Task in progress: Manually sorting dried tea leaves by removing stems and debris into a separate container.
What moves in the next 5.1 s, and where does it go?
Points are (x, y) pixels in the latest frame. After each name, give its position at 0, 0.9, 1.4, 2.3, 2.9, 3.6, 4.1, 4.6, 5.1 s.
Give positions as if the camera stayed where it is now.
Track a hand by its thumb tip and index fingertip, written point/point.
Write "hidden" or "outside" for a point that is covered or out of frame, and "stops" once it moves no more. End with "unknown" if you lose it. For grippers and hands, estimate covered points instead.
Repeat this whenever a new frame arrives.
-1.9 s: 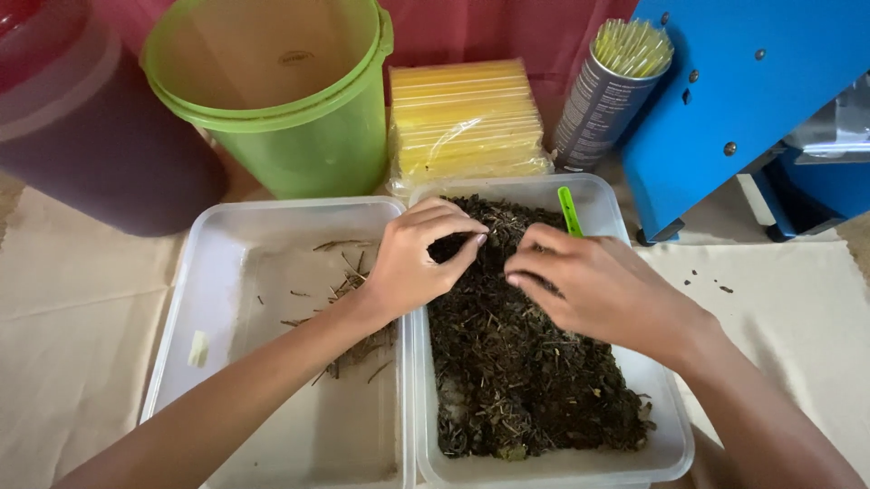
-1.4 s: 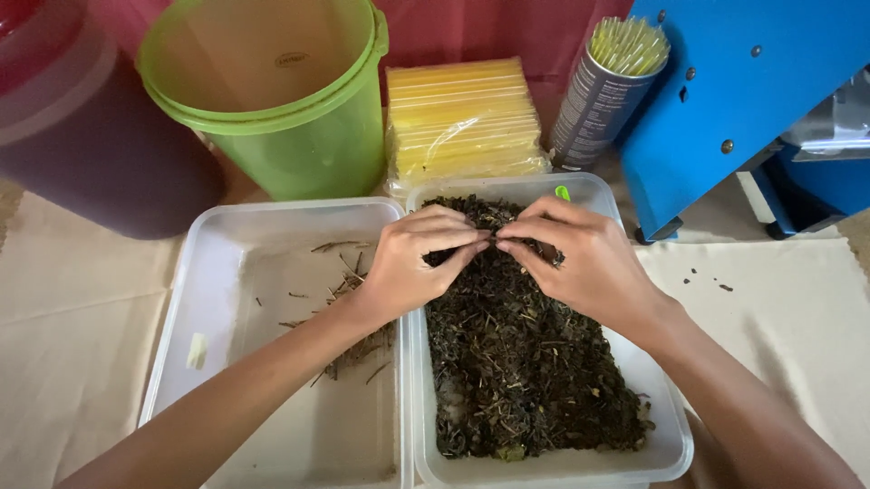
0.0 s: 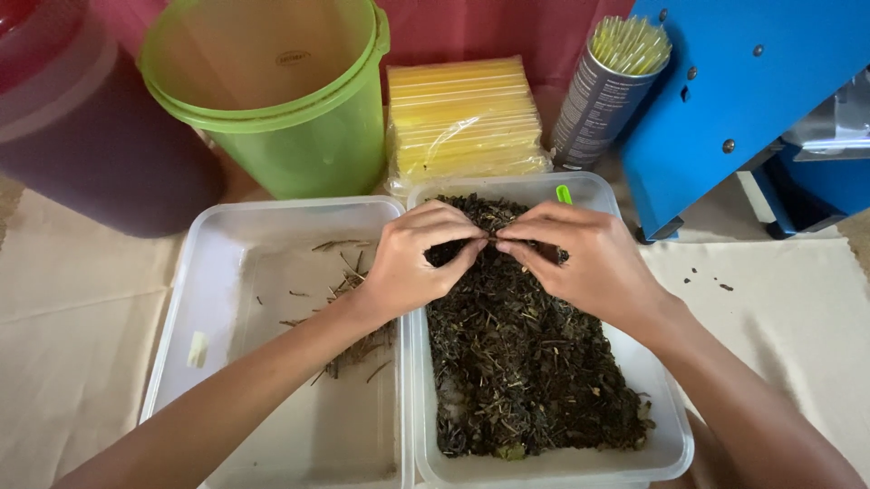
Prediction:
right hand: (508, 238)/(502, 237) (539, 237)/(533, 233) (533, 228)/(527, 232) (511, 248)/(498, 245) (521, 242)/(506, 239) (516, 246)/(500, 242) (551, 266)/(530, 264) (544, 251)/(539, 244) (512, 261)/(500, 246)

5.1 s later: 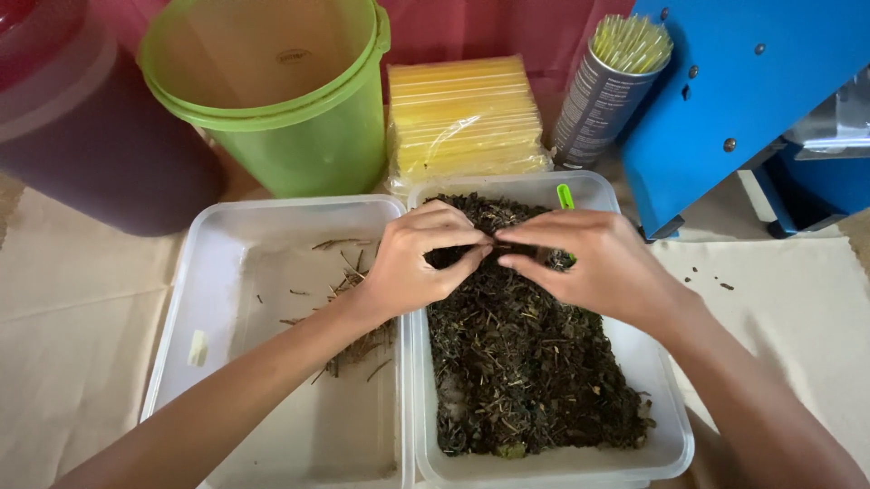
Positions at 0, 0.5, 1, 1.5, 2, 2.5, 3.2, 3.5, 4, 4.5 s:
small bunch of tea stems: (495, 242) (495, 243) (486, 251) (494, 251) (407, 297) (363, 290) hidden hidden hidden hidden
left hand: (484, 243)/(491, 242) (488, 245)/(492, 244) (487, 253)/(489, 252) (494, 256)/(492, 252) (410, 308)/(404, 298) (380, 285)/(375, 289) (504, 288)/(496, 272) (506, 273)/(506, 271) (505, 273)/(503, 270) (510, 272)/(513, 258)
right hand: (511, 259)/(499, 244) (509, 252)/(499, 248) (505, 260)/(489, 257) (507, 257)/(506, 259) (422, 301)/(406, 295) (437, 296)/(423, 283) (517, 257)/(512, 248) (524, 240)/(511, 238) (548, 307)/(552, 296) (525, 269)/(523, 260)

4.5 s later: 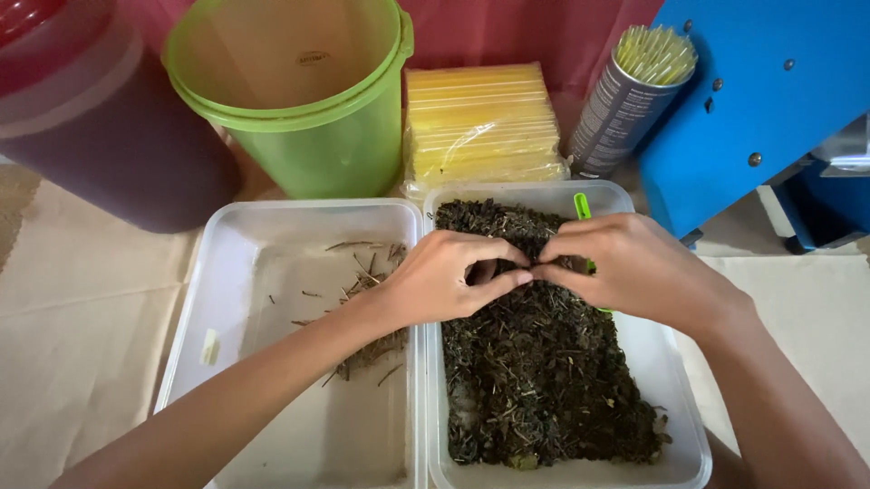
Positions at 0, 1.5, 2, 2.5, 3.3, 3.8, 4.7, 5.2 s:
small bunch of tea stems: (530, 272) (529, 278) (519, 259) (519, 259) (515, 258) (511, 238) stops
left hand: (526, 280)/(528, 265) (522, 289)/(524, 277) (516, 262)/(518, 260) (516, 265)/(521, 257) (515, 262)/(517, 258) (504, 240)/(511, 236) (499, 234)/(504, 241) (502, 242)/(505, 238)
right hand: (541, 276)/(538, 267) (542, 280)/(533, 272) (530, 277)/(516, 259) (530, 271)/(521, 255) (574, 233)/(571, 212) (550, 281)/(523, 258) (539, 240)/(532, 234) (566, 290)/(578, 289)

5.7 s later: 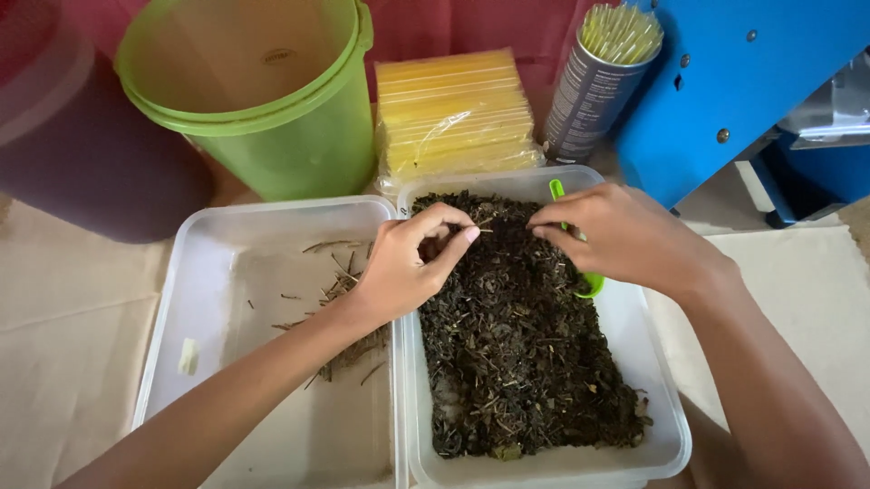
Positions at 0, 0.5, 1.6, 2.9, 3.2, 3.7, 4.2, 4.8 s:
green plastic spoon: (574, 242) (574, 242) (574, 242) (566, 207) (553, 205) (543, 244) (547, 208) (564, 231)
small bunch of tea stems: (478, 227) (481, 234) (480, 235) (477, 224) (479, 226) (479, 227) (459, 206) (460, 205)
left hand: (472, 234)/(474, 229) (476, 240)/(479, 234) (473, 237)/(480, 233) (465, 232)/(474, 226) (466, 232)/(473, 227) (467, 232)/(475, 228) (452, 209)/(460, 207) (453, 217)/(453, 215)
right hand: (544, 232)/(529, 230) (545, 230)/(519, 194) (496, 240)/(485, 244) (563, 192)/(562, 178) (551, 198)/(545, 195) (516, 248)/(532, 244) (542, 201)/(541, 205) (574, 226)/(566, 218)

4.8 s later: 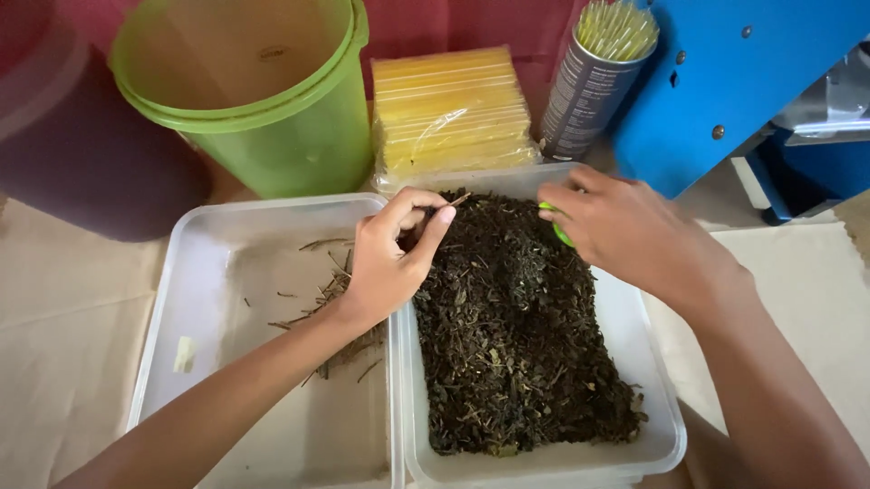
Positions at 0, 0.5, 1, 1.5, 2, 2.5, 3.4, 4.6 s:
green plastic spoon: (559, 228) (574, 347) (526, 278) (514, 271) (546, 368) (520, 415) (520, 288) (592, 200)
right hand: (569, 224)/(562, 216) (543, 306)/(520, 305) (521, 234)/(506, 229) (525, 281)/(513, 238) (562, 364)/(551, 350) (535, 424)/(534, 423) (529, 300)/(531, 306) (606, 193)/(606, 188)

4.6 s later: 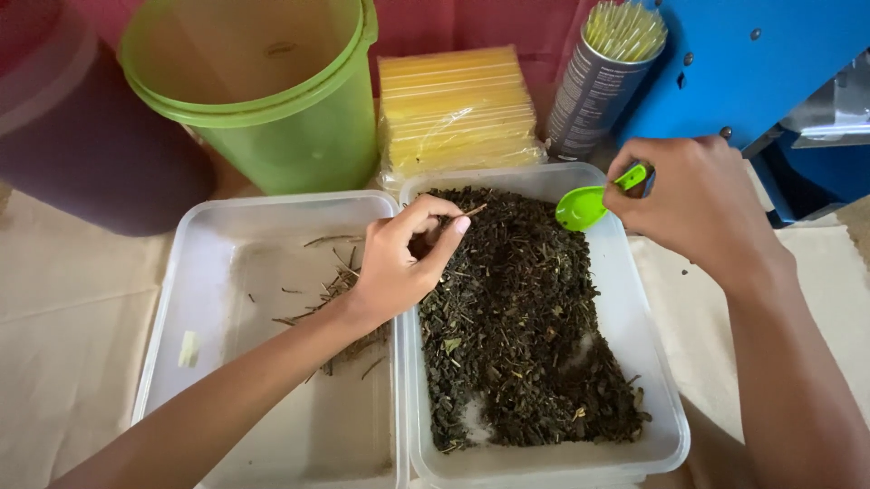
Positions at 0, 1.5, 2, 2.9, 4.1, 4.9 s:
green plastic spoon: (598, 198) (588, 167) stops
small bunch of tea stems: (470, 212) (481, 224) (482, 227) (489, 240) (490, 245) (471, 241)
left hand: (463, 224)/(465, 220) (469, 227)/(474, 226) (475, 235)/(476, 228) (481, 244)/(489, 238) (485, 251)/(492, 240) (466, 246)/(469, 239)
right hand: (612, 192)/(612, 187) (548, 223)/(535, 228) (553, 231)/(541, 230) (500, 246)/(498, 233) (501, 253)/(496, 244) (486, 248)/(483, 243)

